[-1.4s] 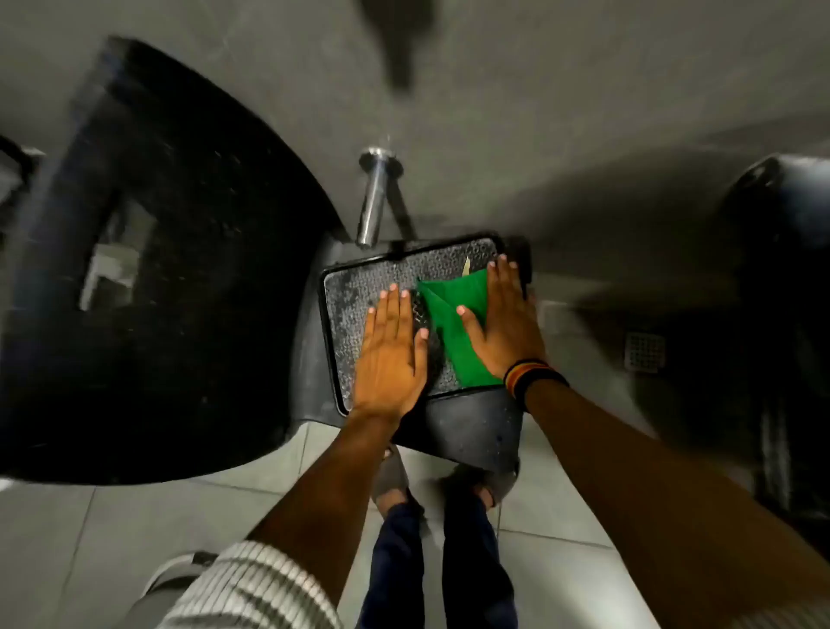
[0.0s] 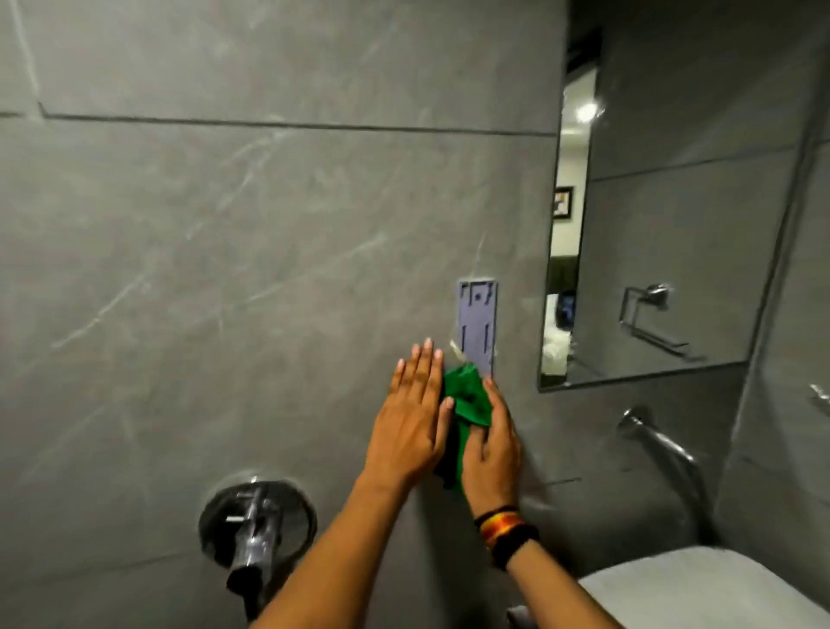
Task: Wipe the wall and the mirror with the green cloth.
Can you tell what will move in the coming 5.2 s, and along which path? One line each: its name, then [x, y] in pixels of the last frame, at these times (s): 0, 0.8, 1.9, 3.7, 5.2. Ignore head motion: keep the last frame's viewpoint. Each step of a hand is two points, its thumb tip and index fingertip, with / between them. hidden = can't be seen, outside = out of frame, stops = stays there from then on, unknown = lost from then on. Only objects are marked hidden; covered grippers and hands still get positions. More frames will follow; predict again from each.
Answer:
green cloth: [464, 412] [627, 321] [581, 86] [752, 187] [557, 343]
left hand: [447, 398]/[435, 355] [470, 251]/[459, 202] [468, 181]/[459, 131] [456, 192]/[458, 144] [469, 184]/[462, 133]
right hand: [477, 425]/[482, 379] [645, 312]/[665, 305] [551, 77]/[584, 29] [748, 161]/[774, 167] [543, 362]/[551, 317]

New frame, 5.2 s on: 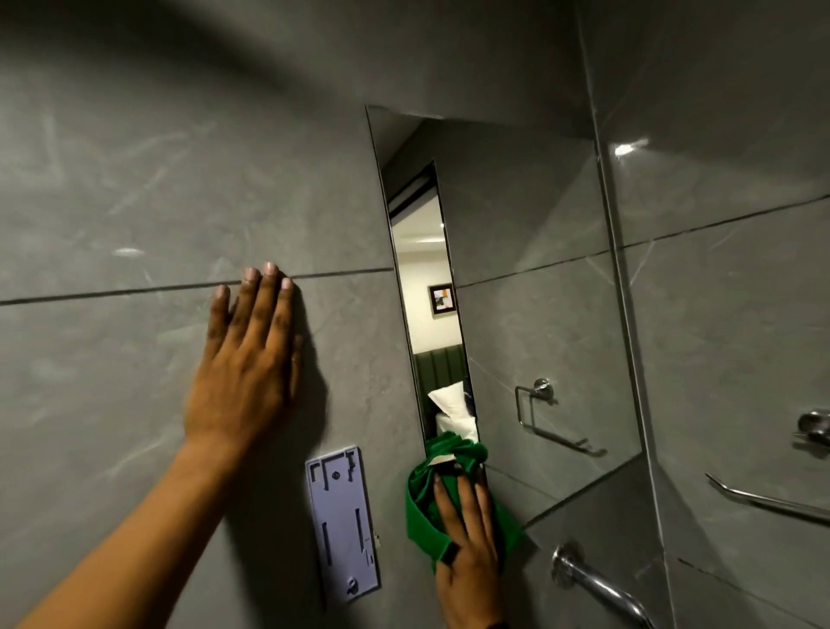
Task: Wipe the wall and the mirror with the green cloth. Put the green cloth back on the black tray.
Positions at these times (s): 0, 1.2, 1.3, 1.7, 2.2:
green cloth: [454, 503] [244, 437] [219, 564] outside outside
left hand: [295, 336]/[276, 277] [115, 557]/[74, 469] outside/[83, 593] outside outside
right hand: [443, 531]/[439, 472] [266, 488]/[243, 399] [255, 604]/[230, 512] outside outside

